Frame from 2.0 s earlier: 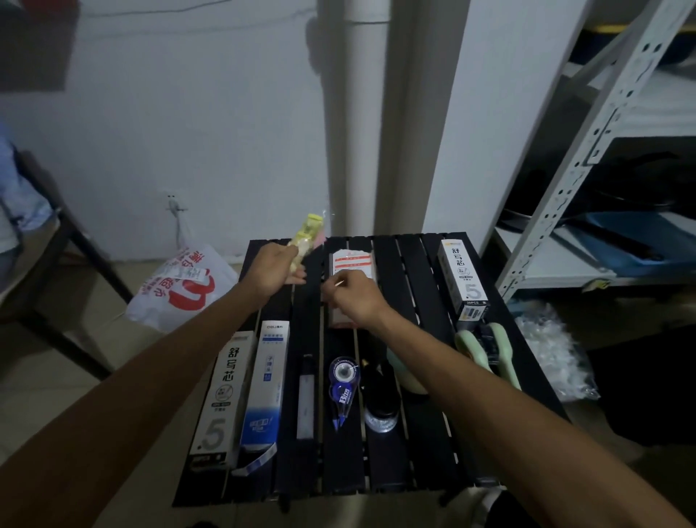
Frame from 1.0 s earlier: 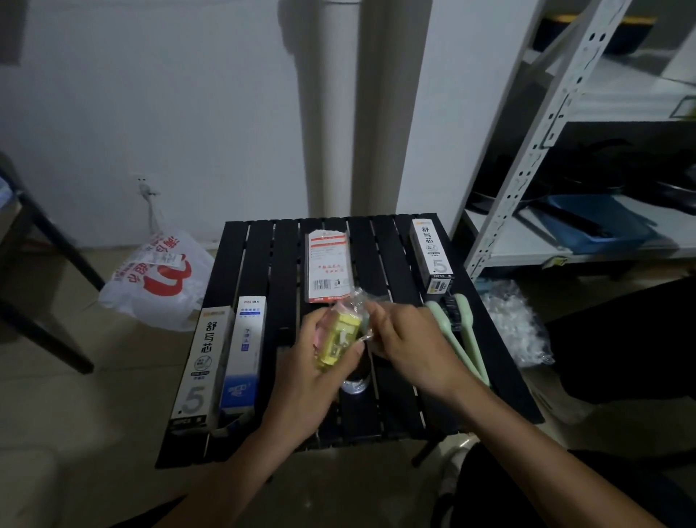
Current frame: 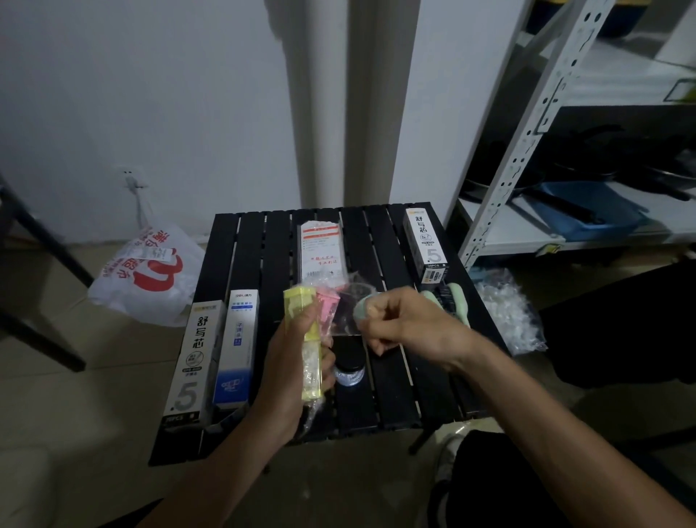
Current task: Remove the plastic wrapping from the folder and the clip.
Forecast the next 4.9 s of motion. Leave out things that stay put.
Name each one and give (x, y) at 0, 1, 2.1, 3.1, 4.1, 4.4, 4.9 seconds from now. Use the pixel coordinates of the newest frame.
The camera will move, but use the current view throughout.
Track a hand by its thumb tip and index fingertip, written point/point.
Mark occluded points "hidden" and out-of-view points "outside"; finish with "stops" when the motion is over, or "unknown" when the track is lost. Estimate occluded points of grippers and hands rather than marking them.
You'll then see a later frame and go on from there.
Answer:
yellow clips in clear plastic wrap: (308, 346) (302, 346) (320, 372) (322, 393) (319, 381) (318, 379) (319, 374)
pink plastic clip: (327, 307) (313, 310) (339, 329) (327, 356) (316, 347) (313, 343) (311, 335)
left hand: (321, 304)/(329, 327) (318, 307)/(324, 317) (339, 309)/(333, 304) (336, 333)/(350, 335) (322, 312)/(335, 325) (322, 322)/(332, 316) (321, 313)/(329, 324)
right hand: (361, 330)/(380, 337) (355, 342)/(364, 342) (349, 299)/(358, 321) (327, 317)/(355, 345) (322, 332)/(323, 351) (325, 360)/(325, 359) (346, 357)/(319, 348)

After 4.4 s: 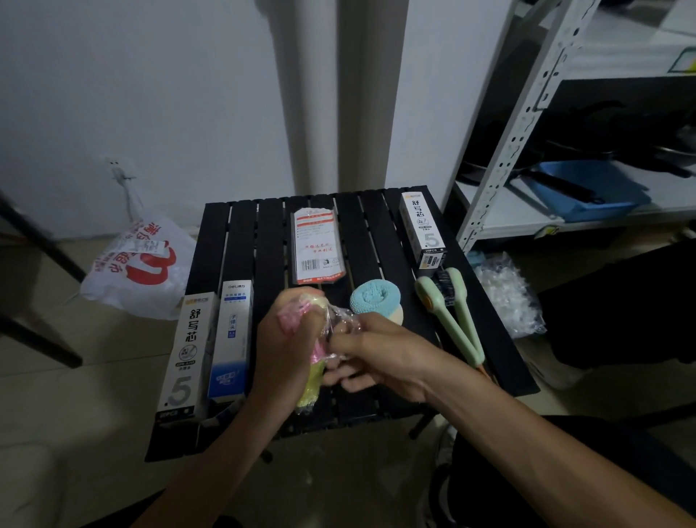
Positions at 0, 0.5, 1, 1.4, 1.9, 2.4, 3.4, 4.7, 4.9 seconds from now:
yellow clips in clear plastic wrap: (314, 370) (315, 365) (315, 376) (322, 391) (318, 396) (316, 414) (312, 388) (305, 376) (307, 378)
pink plastic clip: (308, 333) (306, 326) (312, 341) (326, 352) (317, 364) (323, 376) (314, 348) (301, 337) (301, 339)
left hand: (317, 311)/(327, 305) (316, 302)/(324, 313) (324, 302)/(338, 321) (344, 321)/(350, 333) (341, 337)/(340, 329) (347, 367)/(353, 321) (315, 310)/(334, 317) (309, 303)/(317, 305) (304, 305)/(317, 309)
right hand: (321, 350)/(321, 349) (343, 347)/(315, 338) (321, 324)/(351, 331) (365, 316)/(380, 316) (347, 317)/(339, 327) (341, 342)/(361, 340) (319, 346)/(327, 339) (317, 327)/(312, 300) (314, 332)/(302, 298)

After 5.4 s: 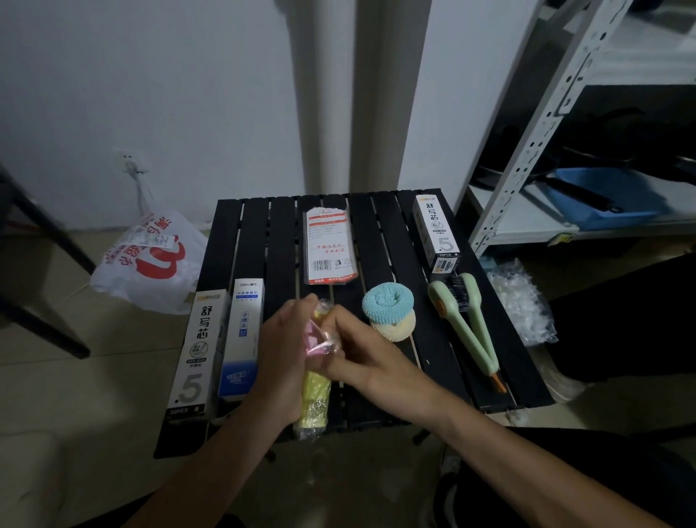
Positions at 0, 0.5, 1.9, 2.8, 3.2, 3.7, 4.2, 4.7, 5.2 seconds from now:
yellow clips in clear plastic wrap: (315, 383) (314, 377) (335, 397) (325, 405) (332, 405) (338, 382) (328, 378) (316, 367) (325, 369)
pink plastic clip: (315, 343) (309, 334) (352, 353) (347, 361) (366, 353) (363, 357) (356, 348) (340, 327) (356, 341)
left hand: (314, 297)/(326, 309) (318, 299)/(332, 315) (355, 320)/(364, 319) (350, 325)/(354, 329) (380, 373)/(358, 304) (381, 380)/(365, 337) (369, 372)/(353, 331) (367, 353)/(334, 312) (386, 378)/(350, 322)
right hand: (310, 362)/(323, 351) (312, 349)/(322, 346) (358, 323)/(357, 331) (360, 337)/(351, 335) (370, 317)/(361, 326) (353, 334)/(369, 341) (360, 322)/(366, 327) (354, 307)/(353, 314) (351, 327)/(361, 328)

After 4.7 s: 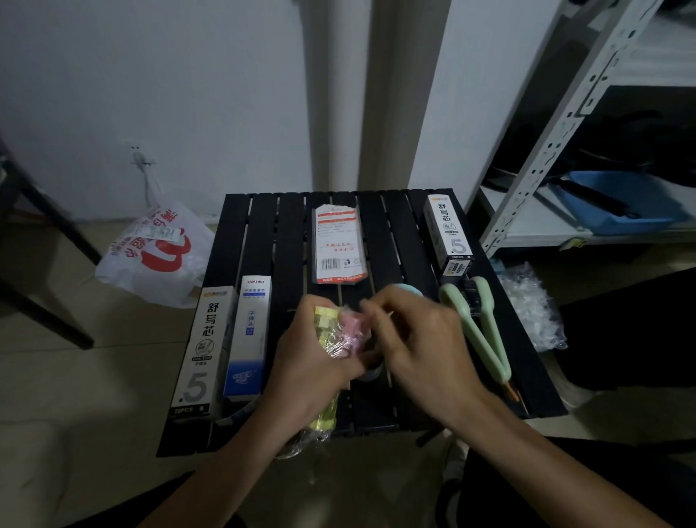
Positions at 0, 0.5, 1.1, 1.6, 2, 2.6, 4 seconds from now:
yellow clips in clear plastic wrap: (326, 370) (335, 373) (333, 361) (335, 393) (336, 370) (341, 405) (346, 396)
pink plastic clip: (351, 330) (368, 345) (365, 349) (375, 339) (385, 333) (392, 359) (388, 337)
left hand: (378, 357)/(345, 313) (399, 385)/(362, 325) (389, 382)/(359, 325) (347, 310)/(362, 316) (391, 362)/(366, 321) (393, 351)/(384, 352) (388, 355)/(378, 349)
right hand: (367, 310)/(365, 316) (363, 330)/(373, 331) (360, 317)/(370, 332) (375, 306)/(392, 319) (386, 305)/(398, 330) (374, 318)/(393, 346) (383, 297)/(389, 335)

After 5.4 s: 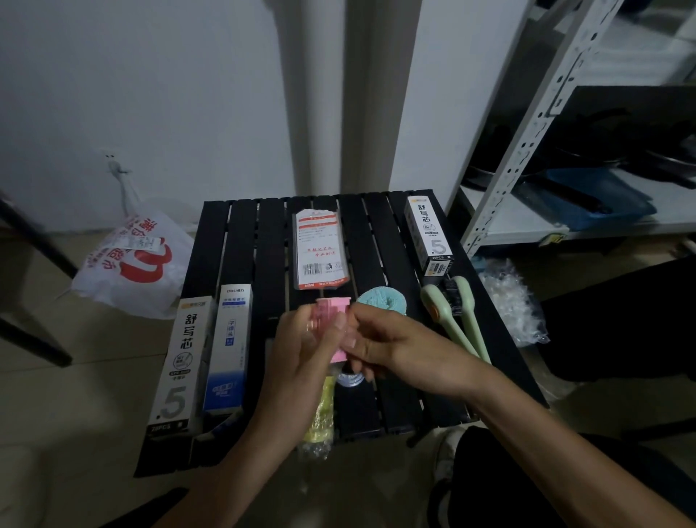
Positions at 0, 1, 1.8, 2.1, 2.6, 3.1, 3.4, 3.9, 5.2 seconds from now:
yellow clips in clear plastic wrap: (323, 401) (329, 391) (317, 376) (323, 387) (305, 394) (225, 369) (223, 360) (269, 333) (343, 317)
pink plastic clip: (333, 327) (324, 324) (344, 336) (354, 326) (279, 236) (228, 221) (233, 222) stops
left hand: (341, 313)/(346, 312) (322, 315)/(330, 324) (367, 358)/(351, 327) (360, 358)/(345, 339) (340, 380)/(333, 373) (243, 310)/(239, 305) (238, 299)/(236, 293) (250, 290)/(271, 270) (305, 309)/(322, 308)
right hand: (341, 339)/(349, 350) (347, 348)/(374, 344) (330, 320)/(337, 325) (359, 291)/(367, 308) (278, 215)/(279, 195) (233, 219)/(235, 215) (236, 224)/(242, 210) (246, 320)/(269, 320) (361, 296)/(381, 335)

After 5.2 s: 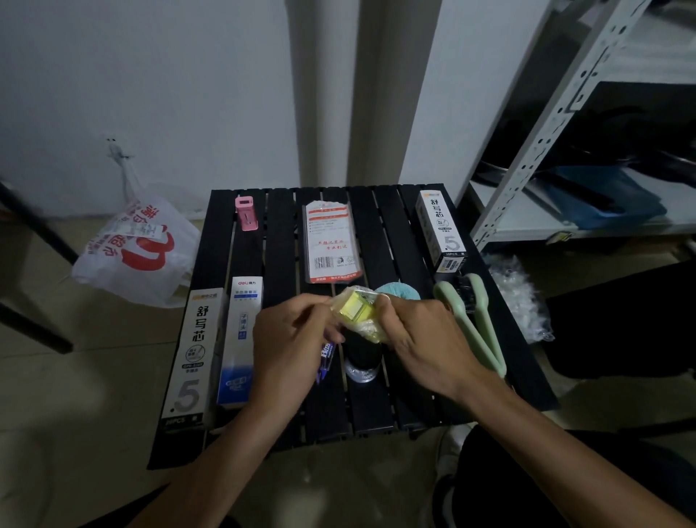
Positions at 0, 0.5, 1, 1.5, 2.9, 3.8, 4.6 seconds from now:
yellow clips in clear plastic wrap: (362, 314) (368, 322) (375, 331) (378, 325) (387, 328) (389, 343) (388, 312)
left hand: (322, 304)/(340, 304) (335, 323)/(343, 328) (345, 316)/(356, 317) (353, 309)/(368, 311) (352, 321)/(353, 322) (358, 333)/(365, 326) (379, 326)/(368, 297)
right hand: (382, 294)/(400, 333) (383, 295)/(412, 336) (388, 303)/(408, 340) (400, 290)/(421, 337) (401, 297)/(428, 335) (389, 307)/(428, 345) (401, 292)/(401, 341)

